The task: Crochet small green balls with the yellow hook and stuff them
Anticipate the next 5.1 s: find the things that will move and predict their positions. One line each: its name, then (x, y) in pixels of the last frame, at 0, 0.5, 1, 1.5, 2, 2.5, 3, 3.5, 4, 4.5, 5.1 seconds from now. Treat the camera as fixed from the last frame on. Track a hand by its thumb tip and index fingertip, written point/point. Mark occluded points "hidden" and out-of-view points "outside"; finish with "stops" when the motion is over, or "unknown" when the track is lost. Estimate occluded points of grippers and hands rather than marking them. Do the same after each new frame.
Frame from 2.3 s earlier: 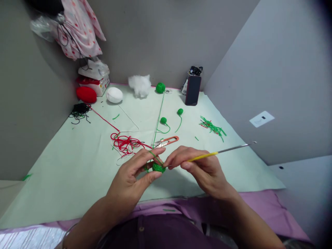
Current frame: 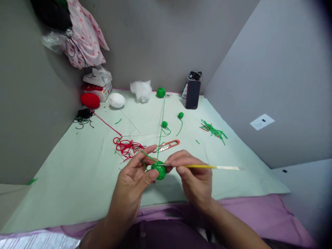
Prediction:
green crochet ball in progress: (159, 171) (154, 164) (160, 169) (157, 170) (165, 169) (163, 170) (162, 175) (161, 170) (161, 172) (157, 169) (161, 169)
yellow crochet hook: (200, 167) (197, 197) (187, 209) (215, 171) (198, 163) (191, 156) (195, 148) (196, 165) (194, 152) (202, 173) (187, 204)
left hand: (159, 166)/(154, 146) (156, 168)/(156, 148) (162, 168)/(160, 147) (163, 174)/(163, 150) (167, 169)/(166, 148) (166, 170)/(162, 144) (162, 170)/(169, 150) (170, 177)/(165, 149) (171, 178)/(166, 148) (167, 174)/(163, 147) (162, 166)/(163, 147)
right hand: (176, 169)/(169, 167) (171, 176)/(161, 173) (168, 183)/(155, 182) (186, 171)/(177, 169) (175, 161)/(168, 161) (174, 160)/(168, 159) (188, 149)/(184, 159) (175, 166)/(168, 165) (185, 157)/(176, 162) (174, 176)/(163, 174) (170, 182)/(161, 184)

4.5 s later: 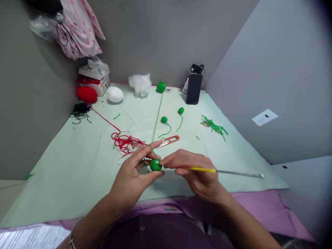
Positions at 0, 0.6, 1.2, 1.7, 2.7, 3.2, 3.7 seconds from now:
green crochet ball in progress: (156, 165) (160, 166) (155, 167) (153, 172) (100, 126) (86, 133) (76, 128)
yellow crochet hook: (203, 169) (187, 201) (207, 154) (203, 151) (116, 110) (97, 134) (88, 136)
left hand: (166, 170)/(162, 143) (161, 162)/(163, 143) (160, 170)/(165, 144) (153, 160)/(169, 150) (96, 124)/(94, 114) (92, 124)/(84, 119) (84, 119)/(73, 113)
right hand: (174, 173)/(162, 170) (170, 179)/(160, 181) (187, 157)/(178, 160) (186, 155)/(178, 158) outside unknown

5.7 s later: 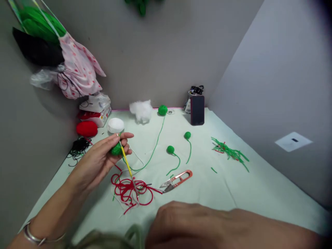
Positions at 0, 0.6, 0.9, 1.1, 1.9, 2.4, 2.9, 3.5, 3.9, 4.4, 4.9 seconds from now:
green crochet ball in progress: (116, 148) (140, 143) (143, 143) (150, 147) (161, 148) (162, 150) (165, 150) (167, 152) (169, 155) (169, 154) (167, 154)
yellow crochet hook: (126, 160) (152, 148) (156, 146) (163, 151) (177, 143) (180, 141) (192, 141) (195, 143) (198, 144) (195, 140) (196, 133)
translucent green water bottle: (112, 240) (154, 208) (165, 201) stops
left hand: (120, 136)/(130, 135) (141, 134)/(147, 131) (143, 134)/(148, 132) (149, 139)/(155, 138) (162, 146)/(164, 142) (170, 155)/(165, 136) (173, 151)/(166, 134) (174, 153)/(171, 137) (174, 155)/(175, 142) (172, 151)/(171, 134) (173, 157)/(171, 138)

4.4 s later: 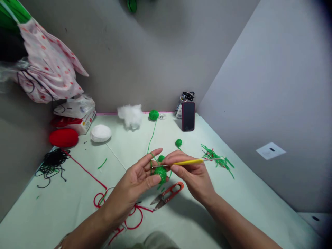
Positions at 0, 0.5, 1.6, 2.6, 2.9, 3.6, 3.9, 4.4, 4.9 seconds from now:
green crochet ball in progress: (160, 175) (158, 174) (158, 172) (158, 177) (159, 179) (165, 180) (162, 179) (158, 179) (161, 175)
yellow crochet hook: (189, 163) (191, 154) hidden (209, 171) (205, 158) (201, 168) (201, 168) (199, 164) (185, 219)
left hand: (164, 173)/(163, 149) (165, 178)/(163, 154) (163, 171)/(159, 153) (166, 184)/(161, 148) (161, 170)/(166, 153) (169, 185)/(165, 154) (173, 186)/(165, 153) (168, 183)/(162, 152) (167, 178)/(161, 154)
right hand: (171, 167)/(167, 164) (178, 160)/(173, 163) unknown

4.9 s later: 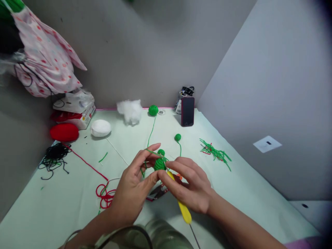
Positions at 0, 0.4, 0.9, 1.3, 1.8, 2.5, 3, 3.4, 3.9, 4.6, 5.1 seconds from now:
green crochet ball in progress: (160, 165) (161, 170) (159, 169) (158, 166) (161, 170) (163, 170) (165, 169) (163, 166) (162, 165) (163, 166) (164, 170)
yellow crochet hook: (182, 204) (208, 199) (210, 171) (206, 155) (205, 151) (201, 163) (201, 156) (204, 147) (205, 150) (205, 152) (207, 166)
left hand: (165, 167)/(160, 146) (169, 176)/(164, 146) (169, 176)/(161, 141) (166, 170)/(160, 142) (159, 161)/(167, 148) (170, 175)/(163, 146) (169, 170)/(168, 154) (163, 162)/(165, 158) (162, 161)/(165, 158) (165, 161)/(167, 159) (170, 172)/(166, 149)
right hand: (166, 176)/(156, 177) (175, 180)/(167, 173) (182, 168)/(174, 167) (185, 156)/(179, 156) (186, 156)/(178, 157) (175, 164)/(169, 164) (178, 157)/(172, 158) (185, 147)/(178, 149) (185, 152)/(179, 152) (183, 153)/(177, 155) (178, 161)/(171, 163)

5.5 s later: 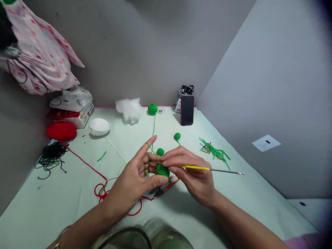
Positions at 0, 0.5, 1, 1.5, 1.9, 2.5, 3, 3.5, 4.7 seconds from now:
green crochet ball in progress: (162, 171) (154, 162) (154, 164) (152, 165) (150, 166) (150, 166) (159, 164) (158, 163) (162, 172)
yellow crochet hook: (198, 168) (178, 146) (188, 145) (188, 150) (191, 168) (189, 182) (197, 207) (186, 204) (209, 194)
left hand: (170, 175)/(154, 136) (163, 163)/(150, 134) (164, 168)/(154, 139) (160, 166)/(153, 140) (158, 166)/(152, 141) (154, 168)/(152, 143) (158, 162)/(153, 143) (161, 162)/(149, 136) (165, 166)/(159, 140)
right hand: (169, 167)/(162, 165) (170, 146)/(167, 150) (176, 151)/(169, 155) (170, 156)/(163, 159) (167, 167)/(157, 169) (164, 173)/(154, 173) (171, 178)/(158, 176) (168, 181)/(156, 184) (179, 176)/(166, 172)

